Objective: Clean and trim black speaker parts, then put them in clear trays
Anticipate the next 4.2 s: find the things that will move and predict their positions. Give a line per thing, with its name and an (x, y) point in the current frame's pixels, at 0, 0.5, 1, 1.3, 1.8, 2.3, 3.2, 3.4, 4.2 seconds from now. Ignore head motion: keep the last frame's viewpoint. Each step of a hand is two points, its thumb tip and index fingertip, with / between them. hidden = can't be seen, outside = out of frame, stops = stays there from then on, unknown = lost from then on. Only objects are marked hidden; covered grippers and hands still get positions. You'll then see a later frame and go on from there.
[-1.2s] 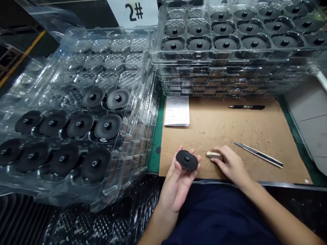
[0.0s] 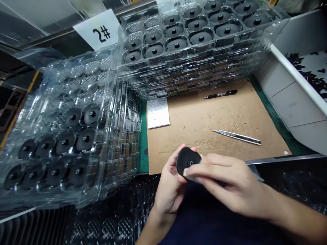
black oval speaker part: (189, 163) (191, 165) (194, 167) (187, 160) (178, 152) (179, 152) (178, 163) (180, 159) (175, 161)
cream wedge sponge: (188, 174) (188, 148) (182, 144) (201, 148) (201, 148) (202, 148) (179, 180) (167, 161) (187, 159)
right hand: (201, 176)/(186, 173) (197, 155)/(183, 149) (193, 148)/(179, 145) (200, 145)/(193, 141) (201, 147)/(198, 139) (204, 147)/(201, 138) (183, 178)/(169, 171) (186, 174)/(172, 162) (196, 170)/(184, 162)

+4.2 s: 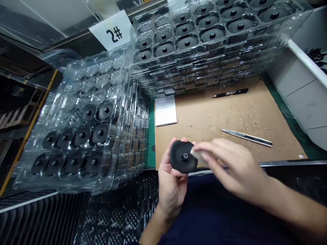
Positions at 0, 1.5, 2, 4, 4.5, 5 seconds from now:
black oval speaker part: (184, 157) (187, 153) (186, 158) (187, 160) (186, 156) (189, 162)
cream wedge sponge: (197, 154) hidden hidden (191, 142) (206, 138) (185, 173)
left hand: (179, 164)/(176, 142) (187, 162)/(185, 142) (176, 160)/(181, 149) (178, 172)/(185, 144) (177, 169)/(181, 141) (189, 171)/(189, 142)
right hand: (205, 166)/(194, 158) (194, 162)/(181, 156) (191, 154)/(180, 151) (198, 144)/(187, 143) (208, 147)/(199, 135) (201, 176)/(186, 169)

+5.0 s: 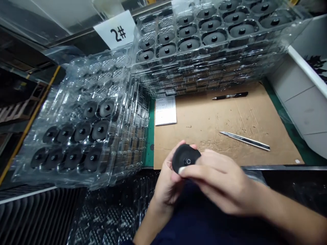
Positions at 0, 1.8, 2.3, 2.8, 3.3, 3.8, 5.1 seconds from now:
black oval speaker part: (186, 161) (193, 165) (186, 162) (185, 168) (182, 156) (182, 156) (188, 155)
cream wedge sponge: (182, 171) (180, 151) (212, 143) (208, 141) (204, 139) (173, 164) (199, 143)
left hand: (186, 169)/(187, 141) (188, 171)/(195, 150) (175, 173)/(186, 144) (183, 166)/(190, 152) (176, 165)/(181, 143) (181, 167)/(182, 142) (201, 168)/(169, 142)
right hand: (197, 174)/(183, 167) (199, 154)/(185, 155) (213, 146)/(207, 138) (185, 160)/(175, 156) (203, 145)/(197, 137) (187, 170)/(174, 164) (230, 137)/(230, 135)

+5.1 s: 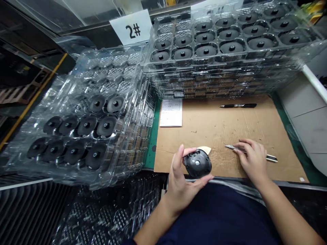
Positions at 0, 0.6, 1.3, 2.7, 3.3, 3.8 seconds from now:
black oval speaker part: (197, 163) (188, 160) (189, 161) (211, 149) (196, 154) (49, 101)
silver utility knife: (251, 153) (242, 176) (251, 180) (253, 143) stops
left hand: (208, 177)/(181, 148) (199, 167)/(176, 155) (198, 166)/(181, 160) (221, 162)/(202, 134) (187, 146)/(191, 159) (42, 100)/(46, 104)
right hand: (236, 148)/(235, 146) (219, 173)/(210, 161) (221, 180)/(210, 171) (229, 155)/(227, 140) (211, 141)/(213, 150) (192, 123)/(190, 129)

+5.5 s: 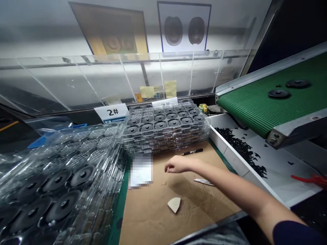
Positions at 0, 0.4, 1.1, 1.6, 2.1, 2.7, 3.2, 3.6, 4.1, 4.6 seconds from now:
cream wedge sponge: (174, 204) (174, 204) (174, 204) (174, 204) (174, 204) (178, 203) (159, 196) (162, 209) (168, 193) (167, 199)
black oval speaker part: (278, 94) (278, 94) (220, 160) (179, 207) (162, 220) (157, 217) (168, 216) (172, 208) (178, 223) (169, 226)
right hand: (167, 174)/(167, 171) (233, 107)/(238, 105) unknown

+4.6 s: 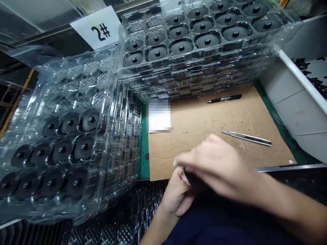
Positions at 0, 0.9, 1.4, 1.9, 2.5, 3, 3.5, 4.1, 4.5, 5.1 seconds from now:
cream wedge sponge: (197, 162) (195, 175) (200, 157) (204, 144) (186, 168) (186, 160) (187, 153) (189, 156) (179, 175) (190, 171)
black oval speaker part: (194, 178) (189, 163) (199, 169) (199, 177) (201, 185) (197, 176) (193, 169) (189, 164) (186, 166) (184, 163)
left hand: (197, 174)/(198, 159) (191, 168)/(188, 146) (195, 174)/(196, 150) (186, 177)/(199, 158) (186, 179)/(202, 161) unknown
right hand: (194, 166)/(180, 161) (196, 175)/(182, 170) (214, 171)/(200, 163) (210, 149)/(199, 147) (214, 167)/(200, 161) (202, 168)/(188, 168) (200, 155)/(187, 155) (203, 161)/(191, 150) (195, 180)/(180, 174) (204, 173)/(191, 166)

